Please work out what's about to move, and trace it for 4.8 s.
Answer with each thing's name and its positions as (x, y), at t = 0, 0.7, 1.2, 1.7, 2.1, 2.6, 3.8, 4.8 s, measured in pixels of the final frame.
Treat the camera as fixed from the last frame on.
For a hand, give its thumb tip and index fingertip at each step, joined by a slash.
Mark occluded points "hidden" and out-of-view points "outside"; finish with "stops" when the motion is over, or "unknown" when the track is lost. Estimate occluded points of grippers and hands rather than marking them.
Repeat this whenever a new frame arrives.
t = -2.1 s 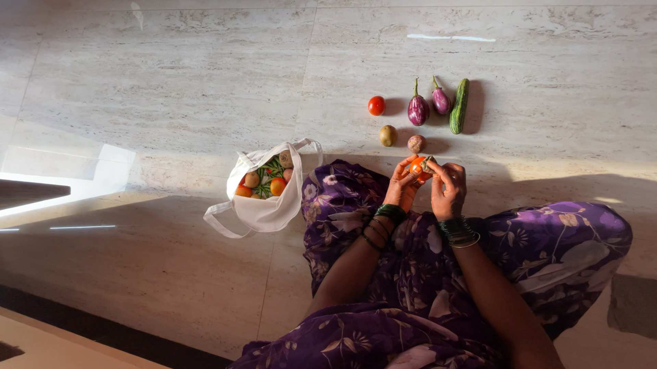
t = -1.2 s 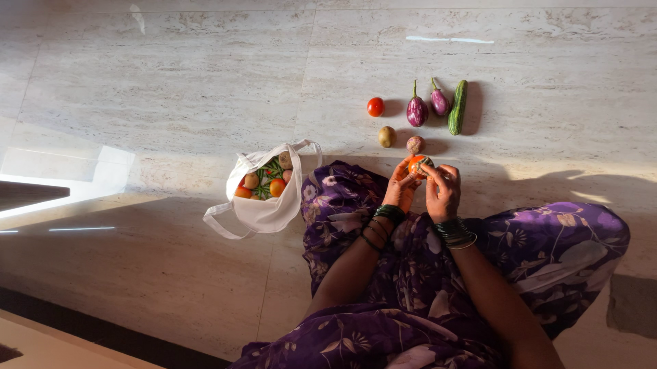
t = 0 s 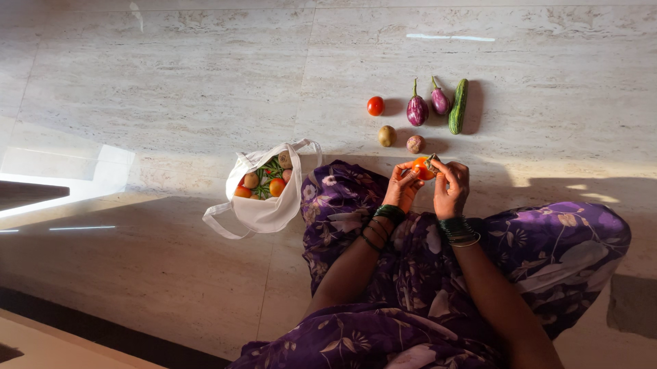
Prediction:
small grey-green wiping scrap: (432, 162) (428, 162) (437, 161) (428, 160) (434, 158) (426, 164) (422, 174) (424, 167)
left hand: (414, 171)/(412, 164) (416, 174)/(412, 156) (421, 177)/(416, 159) (417, 175)/(409, 162) (415, 172)/(416, 159) (407, 167)/(414, 155) (394, 160)/(418, 159) (405, 164)/(422, 166)
right hand: (440, 172)/(435, 161) (434, 174)/(428, 162) (444, 171)/(438, 158) (432, 173)/(431, 161) (443, 170)/(439, 157) (434, 173)/(431, 163) (433, 177)/(428, 173) (437, 172)/(430, 164)

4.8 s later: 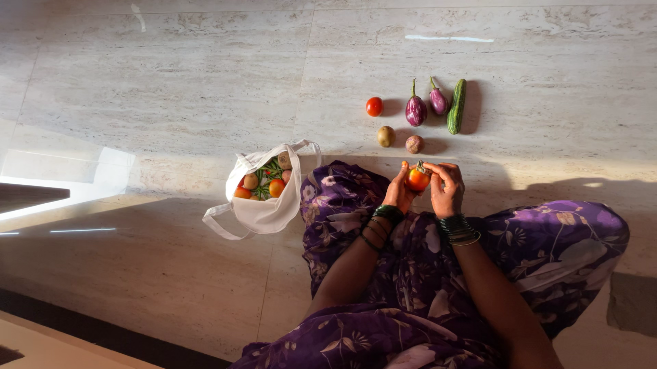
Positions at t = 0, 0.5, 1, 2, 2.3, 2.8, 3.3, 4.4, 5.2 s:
small grey-green wiping scrap: (422, 167) (415, 169) (422, 165) (426, 162) (427, 162) (428, 161) (435, 160) (419, 164) (412, 168)
right hand: (435, 172)/(427, 164) (425, 178)/(419, 168) (425, 175)/(426, 162) (435, 172)/(430, 161) (435, 172)/(431, 161) (434, 174)/(433, 160) (439, 171)/(439, 159) (427, 173)/(423, 162) (421, 180)/(417, 169)

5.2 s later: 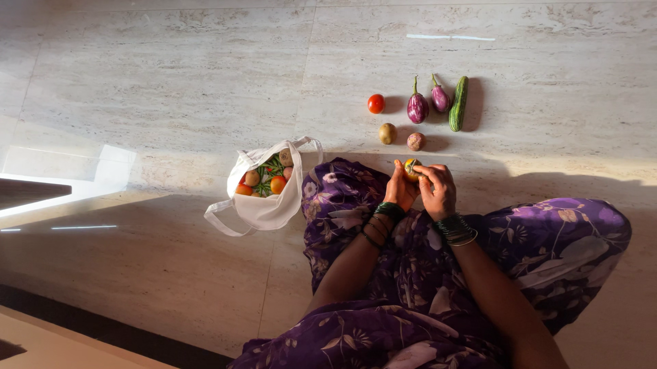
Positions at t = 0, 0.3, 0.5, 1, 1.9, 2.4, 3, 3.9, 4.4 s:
small grey-green wiping scrap: (413, 166) (424, 163) (423, 162) (422, 167) (414, 167) (423, 165) (425, 164) (423, 162) (436, 158)
left hand: (395, 162)/(416, 162) (397, 160)/(420, 166) (400, 161)/(423, 169) (397, 160)/(421, 166) (396, 163)/(418, 167) (402, 163)/(418, 163) (403, 166)/(415, 161) (410, 167)/(408, 160) (418, 172)/(412, 159)
right hand: (422, 178)/(418, 167) (431, 171)/(429, 160) (429, 171)/(427, 159) (429, 175)/(427, 167) (425, 176)/(418, 166) (434, 173)/(428, 161) (434, 172)/(430, 159) (430, 172)/(423, 162) (443, 170)/(439, 155)

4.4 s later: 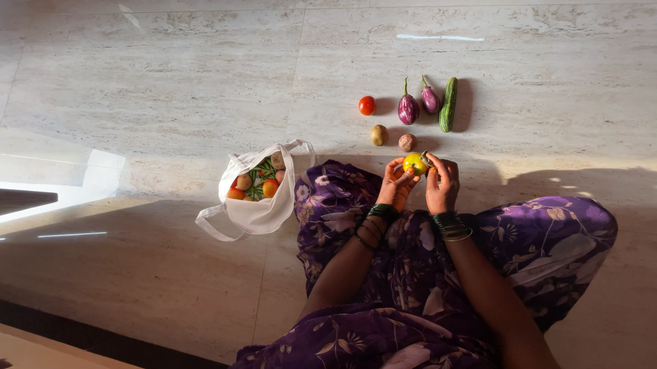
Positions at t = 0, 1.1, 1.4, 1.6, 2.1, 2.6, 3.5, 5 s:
orange-yellow tomato: (415, 164) (415, 165) (416, 164) (415, 163) (416, 165) (420, 167) (424, 164) (435, 165)
small grey-green wiping scrap: (426, 158) (427, 159) (426, 158) (422, 162) (425, 159) (432, 158) (427, 160) (443, 155)
left hand: (408, 172)/(403, 159) (415, 174)/(409, 152) (411, 171)/(407, 153) (411, 171)/(405, 154) (413, 173)/(406, 155) (419, 177)/(412, 155) (423, 173)/(419, 150) (431, 172)/(427, 155)
right hand: (433, 170)/(429, 156) (435, 169)/(431, 156) (434, 168)/(431, 156) (430, 171)/(425, 163) (434, 169)/(429, 159) (439, 167)/(436, 157) (438, 168)/(431, 159) (452, 164)/(446, 152)

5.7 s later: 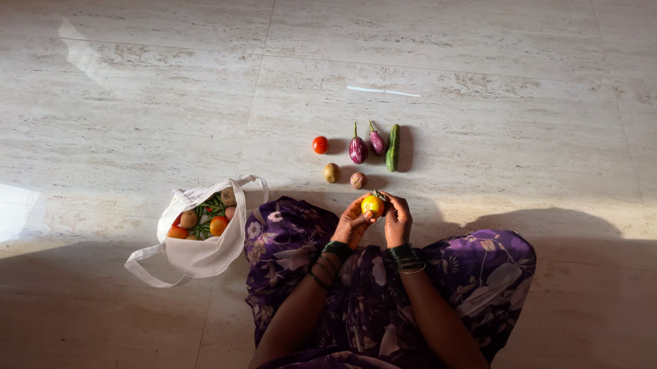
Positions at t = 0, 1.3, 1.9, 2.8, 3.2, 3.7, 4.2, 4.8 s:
orange-yellow tomato: (373, 206) (368, 199) (366, 181) (366, 185) (366, 186) (361, 183) stops
small grey-green wiping scrap: (380, 197) (372, 192) (369, 176) (374, 176) (367, 177) (364, 180) (363, 177) (359, 177)
left hand: (369, 212)/(370, 195) (372, 203)/(368, 187) (363, 186)/(361, 170) (361, 192)/(359, 176) (364, 195)/(359, 177) (360, 191)/(356, 174) (361, 189)/(353, 178) (355, 185)/(358, 179)
right hand: (389, 204)/(383, 193) (386, 202)/(378, 189) (381, 186)/(374, 174) (382, 185)/(375, 172) (379, 185)/(371, 173) (373, 187)/(369, 177) stops

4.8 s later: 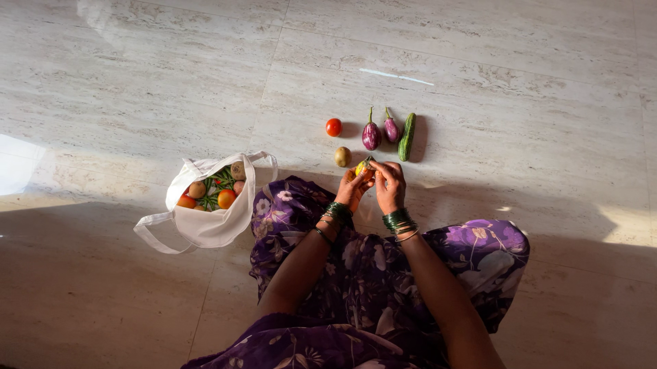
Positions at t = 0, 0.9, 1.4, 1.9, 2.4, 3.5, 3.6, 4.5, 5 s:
orange-yellow tomato: (364, 170) (352, 183) (359, 181) (361, 174) (361, 172) (369, 180) (369, 179) (364, 180) (365, 170)
small grey-green wiping scrap: (369, 162) hidden hidden (411, 163) hidden (374, 173) (370, 173) (362, 175) (368, 174)
pinkish-brown potato: hidden (375, 164) (394, 161) (390, 173) (390, 173) hidden hidden hidden hidden
left hand: (362, 170)/(364, 165) (348, 173)/(351, 169) (361, 179)/(359, 169) (353, 166)/(363, 168) (352, 166)/(366, 164) (353, 164)/(373, 182) (353, 163)/(375, 176) (357, 166)/(370, 170) (357, 165)/(368, 169)
right hand: (381, 171)/(376, 163) (366, 166)/(370, 159) (399, 171)/(396, 158) (406, 164)/(417, 159) (366, 179)/(362, 166) (383, 178)/(377, 170) (380, 178)/(373, 170) (373, 182)/(366, 171) (375, 182)/(372, 169)

